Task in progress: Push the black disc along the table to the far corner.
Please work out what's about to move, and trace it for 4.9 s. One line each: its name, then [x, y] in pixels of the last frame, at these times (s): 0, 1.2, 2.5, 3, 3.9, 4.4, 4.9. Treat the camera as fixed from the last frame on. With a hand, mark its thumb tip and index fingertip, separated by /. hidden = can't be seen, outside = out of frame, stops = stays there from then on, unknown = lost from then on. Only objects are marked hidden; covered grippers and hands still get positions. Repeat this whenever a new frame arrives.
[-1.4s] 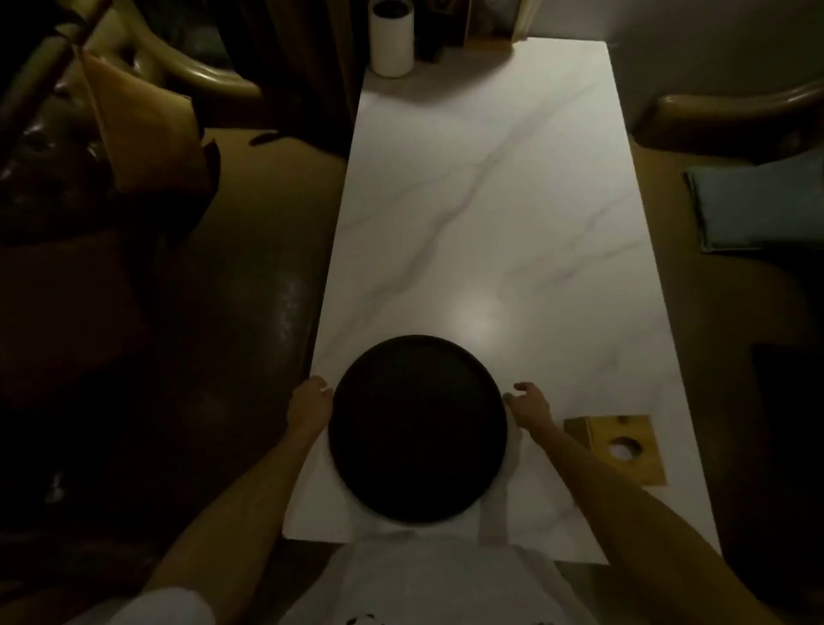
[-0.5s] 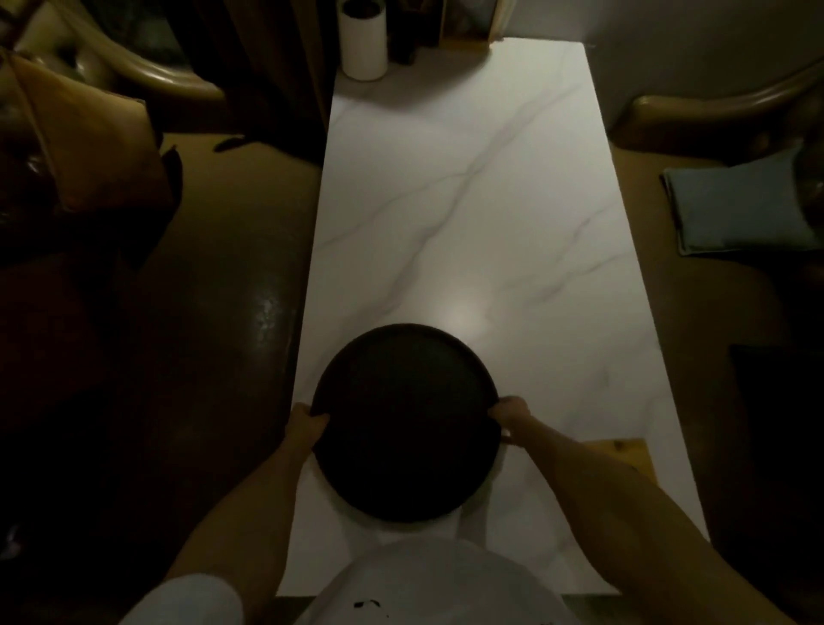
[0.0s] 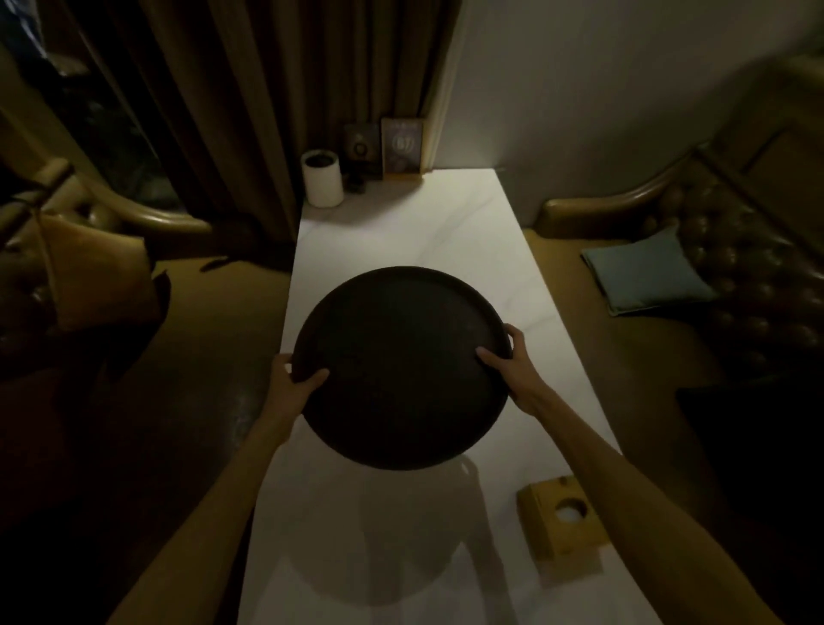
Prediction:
round black tray: [402, 367] [672, 509] [543, 280] [487, 162] [422, 200] [416, 208] [415, 208]
left hand: [329, 370]/[303, 363] [597, 592]/[550, 598] [513, 373]/[487, 401] [460, 207]/[444, 210] [394, 233]/[379, 231] [380, 239]/[374, 236] [383, 243]/[369, 235]
right hand: [475, 350]/[495, 327] [662, 421]/[643, 389] [499, 234]/[471, 221] [462, 153]/[445, 145] [433, 184]/[431, 182] [427, 188]/[424, 188] [426, 187]/[423, 185]

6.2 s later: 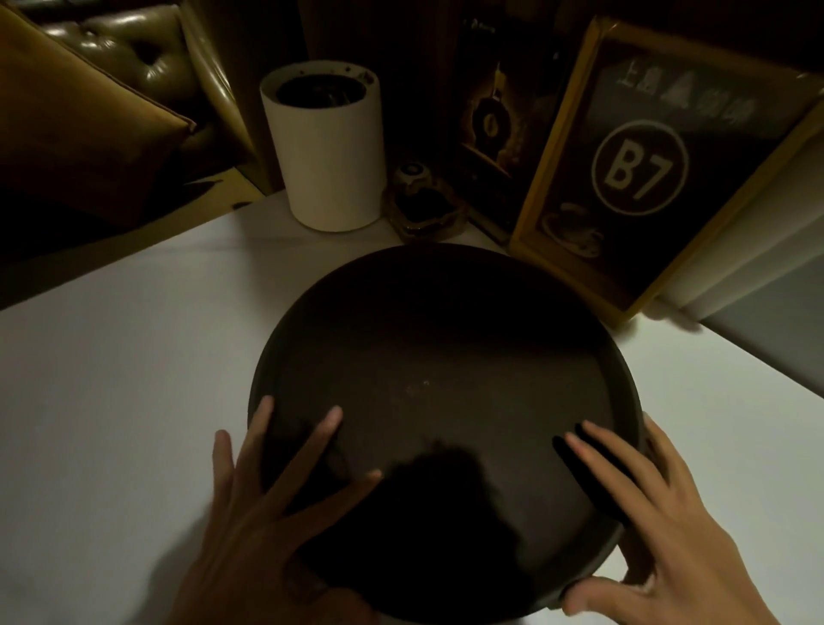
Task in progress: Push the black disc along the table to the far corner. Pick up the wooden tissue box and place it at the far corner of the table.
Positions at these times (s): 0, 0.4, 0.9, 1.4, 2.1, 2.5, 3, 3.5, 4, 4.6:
round black tray: [444, 428] [446, 422] [438, 396] [427, 388] stops
left hand: [382, 575]/[379, 460] [389, 590]/[382, 473] [396, 571]/[373, 475] unknown
right hand: [548, 595]/[555, 428] [547, 600]/[560, 433] [574, 592]/[562, 449] unknown

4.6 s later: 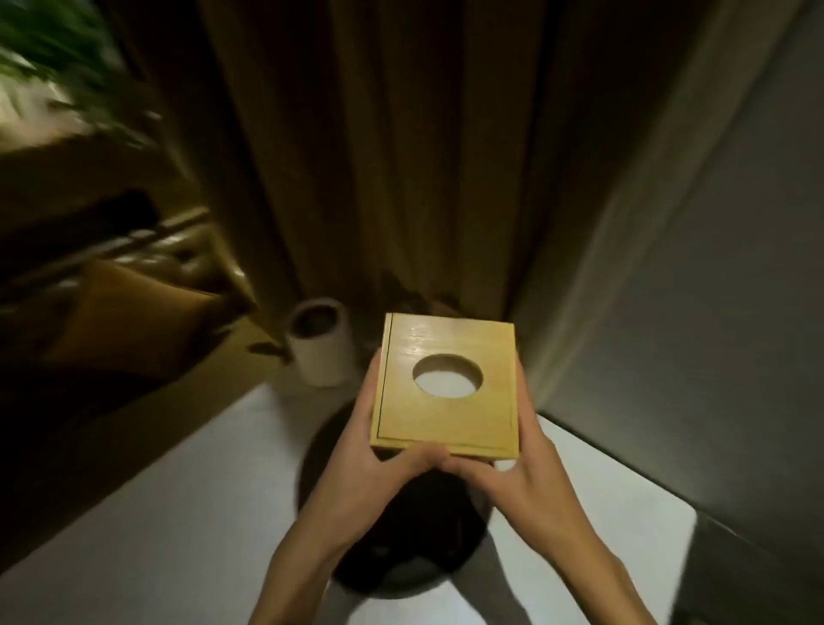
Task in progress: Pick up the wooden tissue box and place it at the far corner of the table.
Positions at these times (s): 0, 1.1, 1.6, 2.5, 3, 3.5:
wooden tissue box: [447, 384] [602, 481] [599, 460] [603, 460] [606, 465] [609, 467]
left hand: [459, 442]/[411, 344] [581, 518]/[566, 450] [589, 509]/[559, 431] [600, 504]/[584, 407] [576, 469]/[578, 410] [574, 479]/[563, 425]
right hand: [440, 461]/[506, 341] [583, 521]/[629, 502] [590, 517]/[642, 469] [581, 496]/[655, 443] [589, 498]/[659, 447] [594, 507]/[653, 451]

